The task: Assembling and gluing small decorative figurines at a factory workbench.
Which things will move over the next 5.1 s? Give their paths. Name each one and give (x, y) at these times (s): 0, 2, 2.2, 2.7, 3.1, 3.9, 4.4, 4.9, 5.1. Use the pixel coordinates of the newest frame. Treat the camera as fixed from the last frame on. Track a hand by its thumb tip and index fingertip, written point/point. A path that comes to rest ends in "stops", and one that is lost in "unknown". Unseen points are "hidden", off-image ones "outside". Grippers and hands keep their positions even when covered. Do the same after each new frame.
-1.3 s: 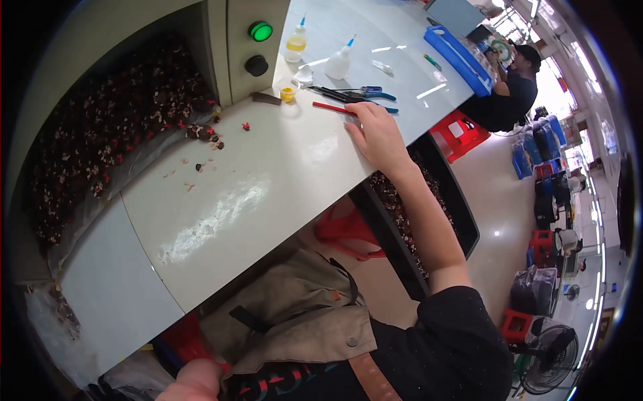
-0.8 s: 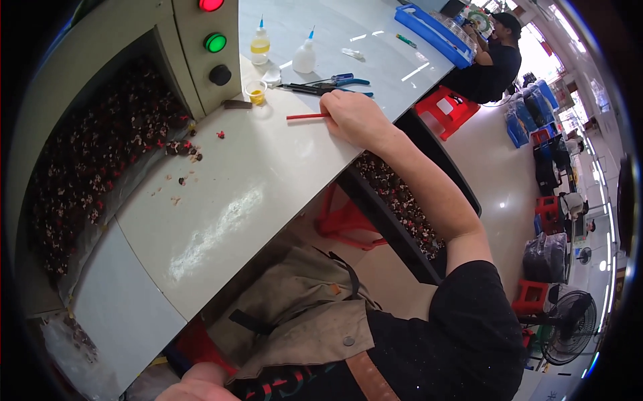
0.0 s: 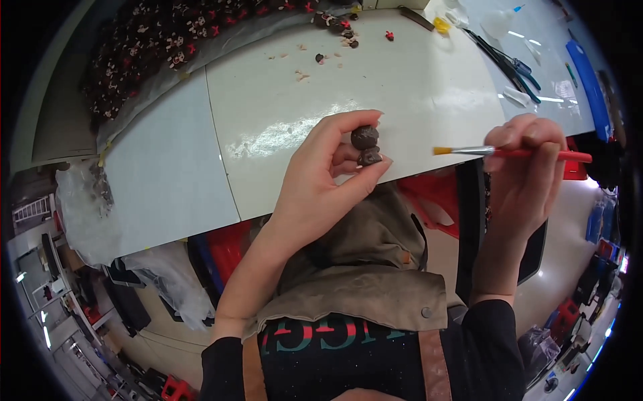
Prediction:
red-handled paintbrush: (512, 153) (465, 134) (473, 124) (502, 110) (472, 71) stops
small brown figurine with red bow: (367, 145) (354, 146) (349, 145) (336, 139) (322, 133) (464, 176) hidden hidden hidden
left hand: (379, 169)/(372, 118) (365, 170)/(359, 117) (362, 169)/(351, 114) (344, 160)/(340, 111) (304, 152)/(316, 99) (344, 326)/(358, 180) outside/(141, 383) (278, 6)/outside outside
right hand: (557, 150)/(528, 131) (489, 125)/(462, 121) (489, 112)/(464, 111) (492, 97)/(478, 86) (426, 111)/(438, 70) (454, 196)/(465, 155) (511, 167)/(515, 153) (371, 116)/(370, 104) (367, 121)/(365, 111)

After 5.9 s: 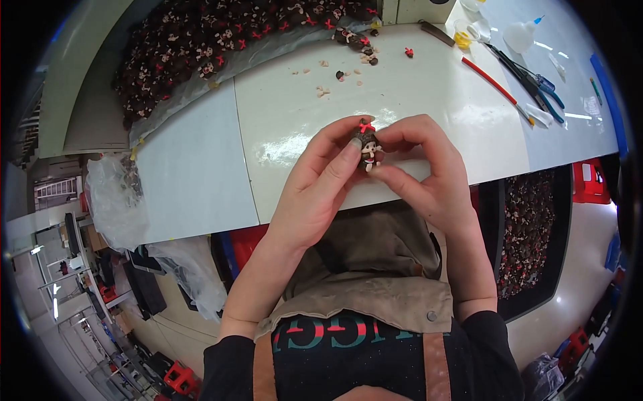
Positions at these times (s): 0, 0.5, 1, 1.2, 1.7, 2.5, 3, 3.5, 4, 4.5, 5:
small brown figurine with red bow: (368, 147) (362, 154) (363, 153) (366, 154) (367, 158) (358, 163) (357, 164) (357, 163) (361, 163) (358, 162) (335, 162)
left hand: (351, 146)/(364, 119) (338, 148)/(349, 114) (340, 150)/(353, 118) (343, 160)/(353, 123) (349, 168)/(355, 129) (346, 166)/(359, 129) (343, 163)/(356, 128) (343, 161)/(358, 128) (348, 155)/(367, 125) (352, 157)/(362, 125) (320, 162)/(327, 130)
right hand: (377, 165)/(386, 138) (370, 181)/(381, 157) (375, 178)/(384, 154) (376, 177)/(384, 156) (377, 181)/(384, 161) (381, 160)/(381, 141) (381, 161)/(376, 147) (377, 163)/(372, 144) (381, 162)/(375, 142) (443, 141)/(442, 116) (501, 33)/(523, 31)

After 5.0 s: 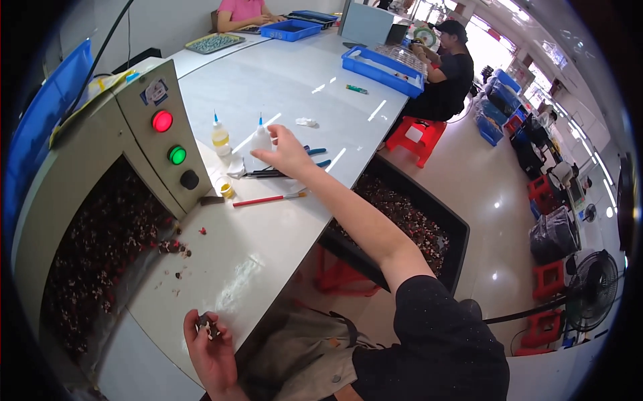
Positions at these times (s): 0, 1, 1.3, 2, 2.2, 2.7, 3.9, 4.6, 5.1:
small brown figurine with red bow: (208, 326) (230, 317) (228, 331) (238, 328) (242, 327) (247, 320) (229, 323) stops
white glue bottle with blue nozzle: (262, 139) (315, 250) (300, 295) (282, 300) (284, 298) (292, 291) (273, 293) (268, 300) (276, 188)
left hand: (200, 330)/(192, 311) (218, 320)/(215, 298) (221, 332)/(221, 312) (230, 328)/(230, 311) (234, 327)/(233, 309) (255, 329)/(242, 297) (241, 337)/(221, 301) (248, 338)/(217, 304) (239, 334)/(209, 306)
right hand: (253, 153)/(270, 130) (312, 271)/(311, 246) (309, 317)/(299, 286) (293, 320)/(287, 289) (296, 316)/(288, 287) (303, 306)/(298, 280) (285, 312)/(283, 283) (282, 311)/(280, 285) (280, 197)/(275, 185)

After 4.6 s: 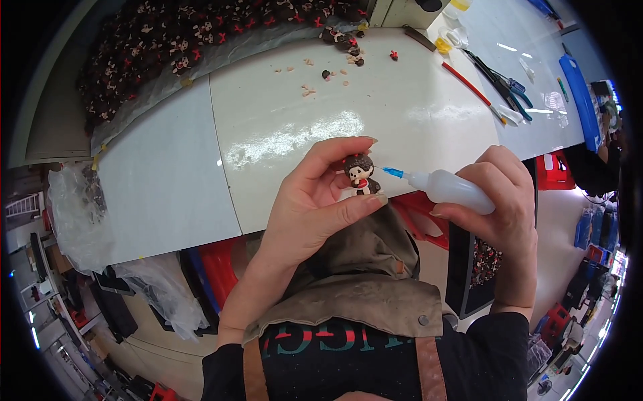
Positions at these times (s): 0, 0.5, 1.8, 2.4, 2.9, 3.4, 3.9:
small brown figurine with red bow: (361, 174) (361, 170) (381, 167) (386, 163) (387, 164) (386, 169) (384, 174)
white glue bottle with blue nozzle: (452, 189) (513, 93) (488, 43) stops
left hand: (376, 212)/(366, 138) (369, 200)/(353, 133) (390, 188)/(377, 137) (404, 174)/(358, 111) (404, 176)/(356, 111) (403, 182)/(353, 113) (395, 195)/(360, 118)
right hand: (436, 211)/(466, 183) (512, 101)/(504, 84) (389, 172)/(399, 144) (388, 171)/(406, 142) (394, 176)/(408, 145) (404, 183)/(404, 150) (405, 184)/(399, 153)

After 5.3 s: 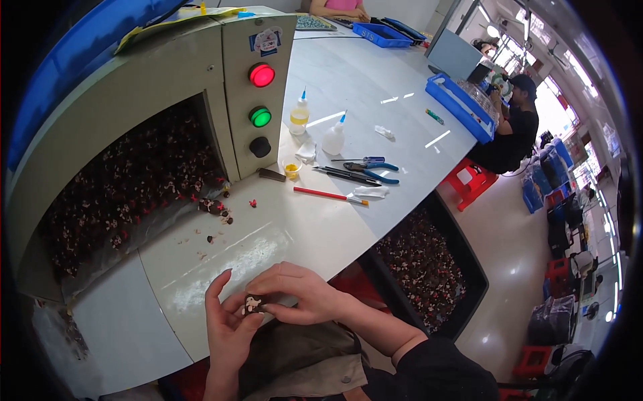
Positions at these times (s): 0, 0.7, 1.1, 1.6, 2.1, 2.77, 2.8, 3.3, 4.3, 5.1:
left hand: (259, 314)/(226, 273) (260, 315)/(225, 271) (259, 314)/(223, 272) (261, 315)/(224, 273) (260, 312)/(222, 271) (259, 316)/(223, 274) (259, 316)/(223, 273) (265, 317)/(239, 284) (261, 316)/(237, 287) (269, 312)/(241, 278)
right hand: (270, 309)/(253, 291) (268, 308)/(253, 290) (268, 308)/(250, 290) (267, 309)/(252, 291) (266, 307)/(251, 289) (266, 306)/(250, 290) (266, 305)/(250, 290) (268, 301)/(259, 290) (265, 316)/(255, 293) (269, 311)/(249, 279)

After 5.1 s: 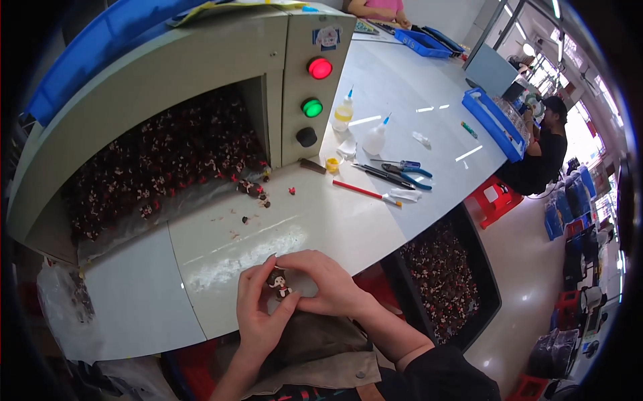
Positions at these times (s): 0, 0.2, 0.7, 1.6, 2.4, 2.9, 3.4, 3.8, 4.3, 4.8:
small brown figurine with red bow: (279, 285) (278, 289) (288, 290) (287, 282) (313, 274) (430, 284) hidden hidden hidden hidden
left hand: (294, 297)/(272, 260) (293, 299)/(264, 258) (301, 300)/(269, 255) (294, 294)/(265, 252) (270, 290)/(256, 264) (274, 299)/(272, 279) outside (196, 206)/(199, 196) (219, 119)/(217, 105) (184, 126)/(178, 113)
right hand: (294, 296)/(280, 261) (288, 300)/(270, 268) (292, 299)/(277, 270) (291, 296)/(279, 269) (302, 294)/(302, 259) (424, 288)/(432, 277) (331, 277)/(325, 270) (296, 272)/(292, 266) (291, 270)/(287, 265) (287, 273)/(291, 267)

